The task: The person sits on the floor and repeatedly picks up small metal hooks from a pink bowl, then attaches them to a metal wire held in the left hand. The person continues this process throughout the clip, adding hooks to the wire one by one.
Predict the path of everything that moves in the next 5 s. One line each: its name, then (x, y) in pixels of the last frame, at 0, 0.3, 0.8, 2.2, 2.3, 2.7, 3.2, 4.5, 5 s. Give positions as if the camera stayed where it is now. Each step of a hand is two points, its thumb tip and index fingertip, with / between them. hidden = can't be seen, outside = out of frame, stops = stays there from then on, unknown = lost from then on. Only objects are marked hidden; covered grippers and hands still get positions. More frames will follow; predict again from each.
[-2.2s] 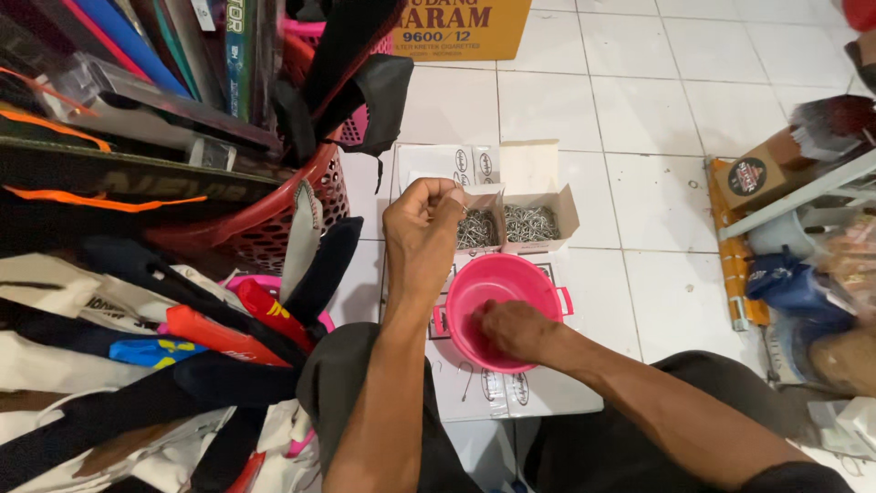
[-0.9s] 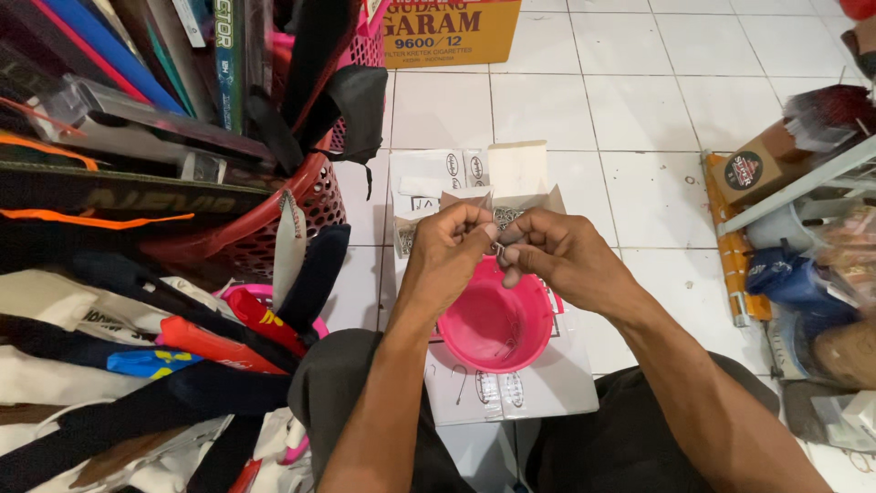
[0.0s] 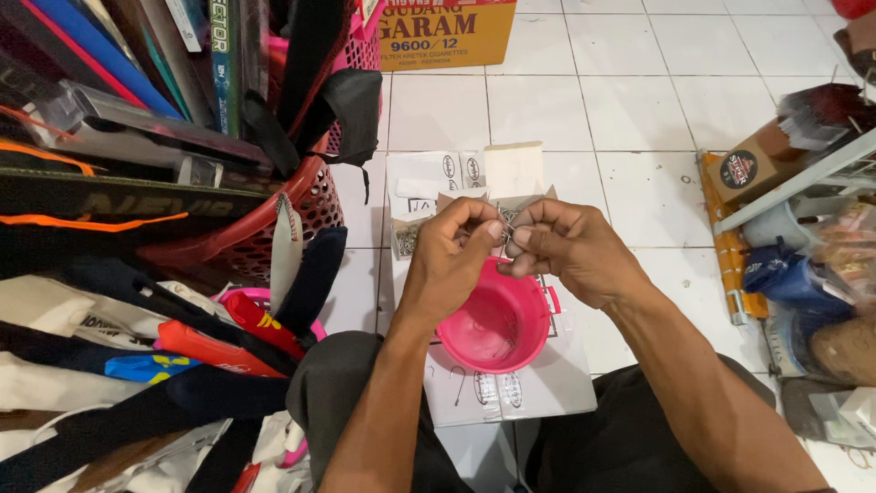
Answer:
metal wire with bunch of hooks: (500, 229) (490, 221) (483, 218) (480, 218) (482, 218) (491, 216) (500, 220) (413, 197) (424, 202)
left hand: (492, 226)/(503, 225) (485, 221)/(491, 220) (476, 214)/(482, 213) (473, 216)/(479, 215) (474, 216)/(482, 215) (485, 217)/(492, 210) (497, 221)/(502, 217) (407, 195)/(414, 195) (419, 201)/(425, 201)
right hand: (517, 236)/(513, 233) (512, 235)/(504, 242) (507, 254)/(494, 236) (507, 237)/(502, 233) (501, 245)/(496, 236) (517, 227)/(510, 227) (506, 231)/(500, 231) (470, 331)/(470, 323) (466, 339)/(477, 343)

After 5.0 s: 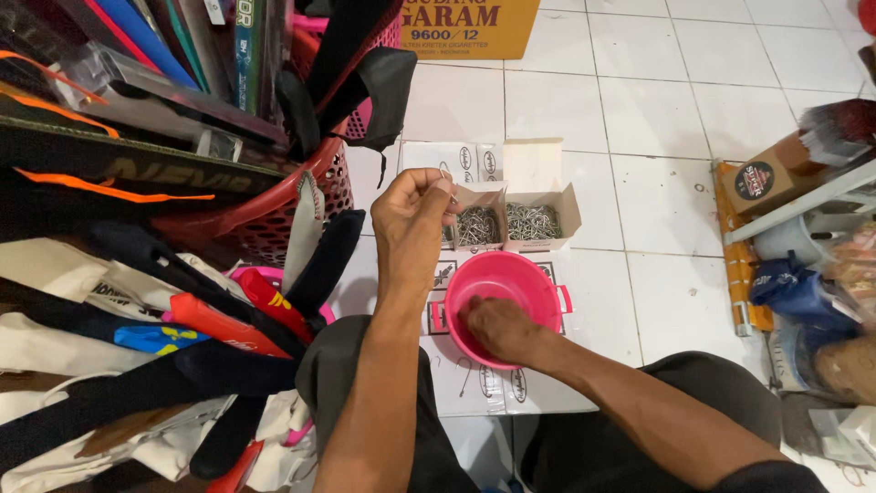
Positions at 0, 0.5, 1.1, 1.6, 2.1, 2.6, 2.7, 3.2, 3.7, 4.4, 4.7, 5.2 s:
metal wire with bunch of hooks: (450, 188) (484, 201) (525, 231) (519, 215) (531, 220) (530, 219) (530, 219) (527, 220) (483, 200) (421, 171) (422, 172) (473, 200)
small metal hook: hidden (505, 261) (543, 231) (551, 214) (540, 219) (537, 225) (535, 228) (532, 231) (506, 245) hidden hidden hidden
left hand: (446, 187)/(451, 187) (480, 203)/(487, 199) (528, 230)/(532, 225) (519, 212)/(524, 205) (527, 221)/(534, 217) (525, 221)/(532, 216) (526, 222)/(532, 216) (524, 221)/(533, 220) (478, 198)/(488, 193) (416, 175)/(425, 173) (419, 179)/(428, 179) (468, 205)/(478, 206)
right hand: (474, 331)/(484, 336) (525, 266)/(504, 264) (563, 225)/(546, 220) (554, 211)/(552, 213) (539, 222)/(534, 224) (542, 228)/(537, 228) (544, 229)/(539, 230) (539, 230)/(540, 233) (507, 248)/(509, 246) (440, 240)/(448, 243) (455, 266)/(457, 266) (491, 314)/(480, 303)

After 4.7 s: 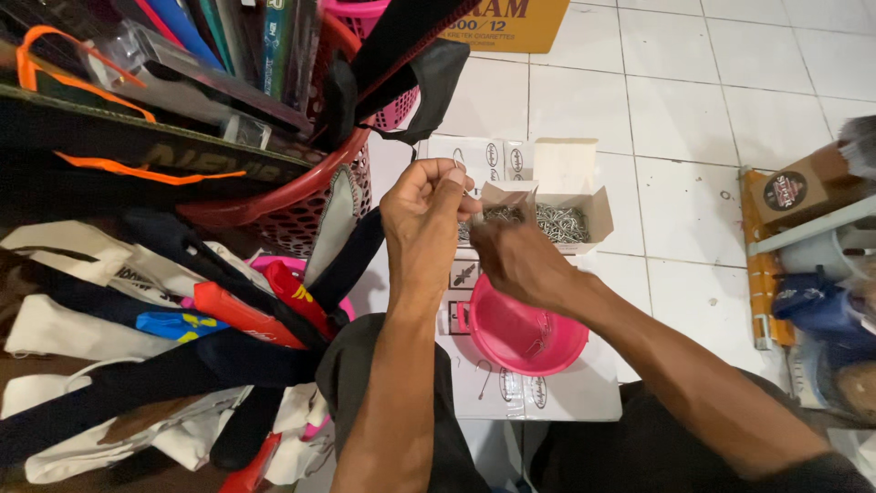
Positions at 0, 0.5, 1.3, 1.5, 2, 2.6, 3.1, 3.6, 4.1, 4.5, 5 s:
metal wire with bunch of hooks: (460, 171) (510, 202) (503, 199) (505, 198) (505, 194) (505, 196) (505, 197) (507, 198) (516, 211) (535, 223) (542, 231)
small metal hook: hidden hidden hidden hidden hidden hidden hidden (503, 288) (523, 277) (539, 247) (548, 240)
left hand: (457, 179)/(466, 179) (504, 207)/(514, 208) (498, 205)/(508, 207) (500, 206)/(509, 208) (498, 206)/(509, 206) (496, 206)/(507, 205) (499, 207)/(508, 208) (500, 208)/(511, 207) (513, 217)/(522, 218) (529, 221)/(536, 216) (539, 228)/(545, 221)
right hand: (481, 267)/(482, 266) (510, 315)/(498, 303) (509, 341)/(519, 348) (510, 336)/(517, 338) (512, 359)/(529, 362) (530, 349)/(537, 344) (509, 299)/(507, 301) (521, 295)/(524, 298) (533, 285)/(525, 288) (549, 258)/(539, 247) (553, 243)/(552, 244)

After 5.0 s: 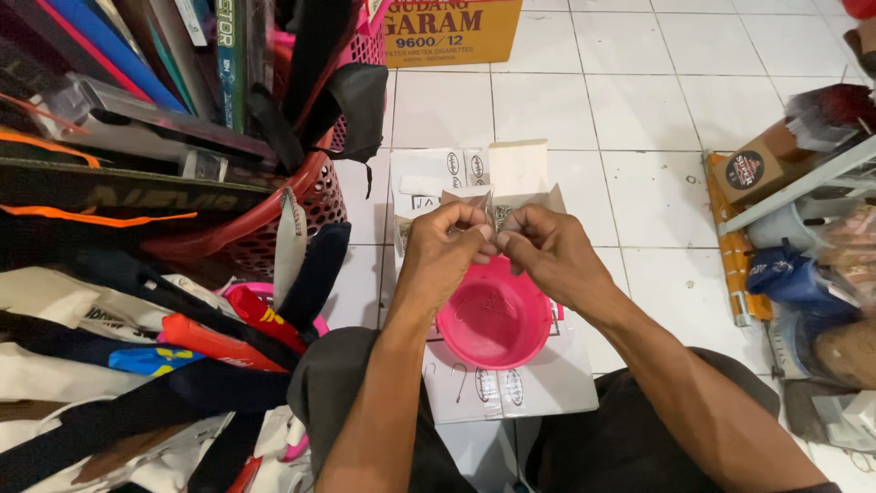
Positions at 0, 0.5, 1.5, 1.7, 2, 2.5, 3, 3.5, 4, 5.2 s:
metal wire with bunch of hooks: (489, 231) (485, 225) (390, 185) (400, 183) (410, 186) (417, 191) (448, 211) (483, 229) (484, 225) (485, 215)
small metal hook: hidden hidden hidden hidden hidden hidden (479, 269) (493, 240) (493, 236) (498, 228)
left hand: (485, 230)/(491, 222) (481, 226)/(488, 219) (390, 194)/(396, 191) (400, 192)/(406, 190) (410, 197)/(416, 193) (415, 200)/(424, 196) (445, 215)/(453, 210) (478, 228)/(482, 225) (479, 230)/(487, 225) (484, 222)/(488, 214)
right hand: (501, 242)/(502, 244) (498, 240)/(498, 241) (437, 239)/(439, 236) (474, 289)/(474, 282) (494, 309)/(493, 305) (476, 304)/(487, 304) (488, 268)/(473, 268) (500, 242)/(492, 234) (499, 243)/(491, 230) (501, 228)/(501, 228)

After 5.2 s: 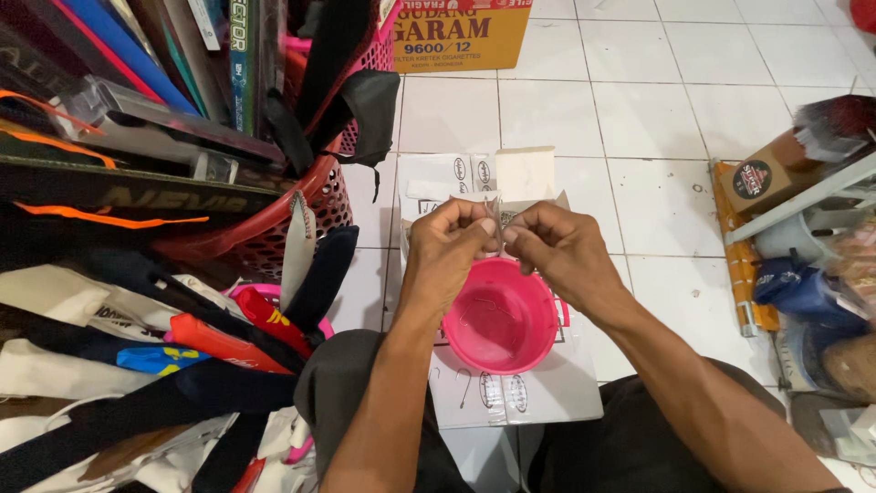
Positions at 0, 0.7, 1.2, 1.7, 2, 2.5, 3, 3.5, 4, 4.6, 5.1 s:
metal wire with bunch of hooks: (491, 222) (383, 185) (389, 184) (414, 192) (418, 192) (470, 220) (504, 237) (502, 236) (496, 228) (504, 230) (482, 217)
small metal hook: hidden hidden hidden hidden hidden (499, 281) (517, 251) (517, 246) (515, 241) (513, 241) (507, 241)
left hand: (490, 229)/(494, 221) (391, 193)/(392, 188) (392, 190)/(395, 188) (417, 197)/(418, 197) (420, 198)/(423, 199) (469, 224)/(475, 221) (504, 238)/(506, 234) (503, 237)/(504, 232) (491, 233)/(494, 229) (504, 235)/(504, 229) (481, 221)/(484, 216)
right hand: (507, 235)/(507, 235) (471, 244)/(467, 239) (442, 246)/(441, 243) (478, 321)/(461, 306) (481, 322)/(476, 312) (507, 292)/(493, 285) (522, 260)/(516, 265) (522, 249)/(524, 245) (527, 241)/(524, 251) (519, 244)/(517, 244) (512, 242)/(511, 241)

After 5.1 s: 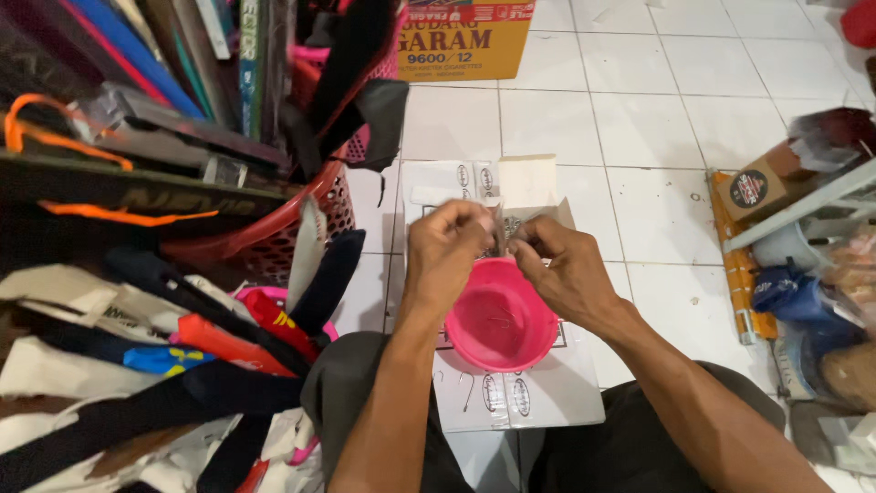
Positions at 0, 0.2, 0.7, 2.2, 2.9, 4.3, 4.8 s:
metal wire with bunch of hooks: (487, 219) (414, 188) (409, 189) (500, 228) (501, 228) (512, 219) (425, 186)
small metal hook: hidden hidden hidden (510, 265) (511, 242) (519, 233) hidden
left hand: (487, 223)/(489, 218) (419, 196)/(420, 191) (409, 192)/(411, 190) (498, 231)/(503, 228) (501, 228)/(504, 222) (513, 226)/(516, 220) (429, 192)/(432, 189)
right hand: (516, 245)/(515, 244) (488, 244)/(486, 241) (445, 254)/(453, 253) (515, 263)/(501, 262) (521, 234)/(519, 235) (522, 234)/(523, 232) (481, 253)/(482, 251)

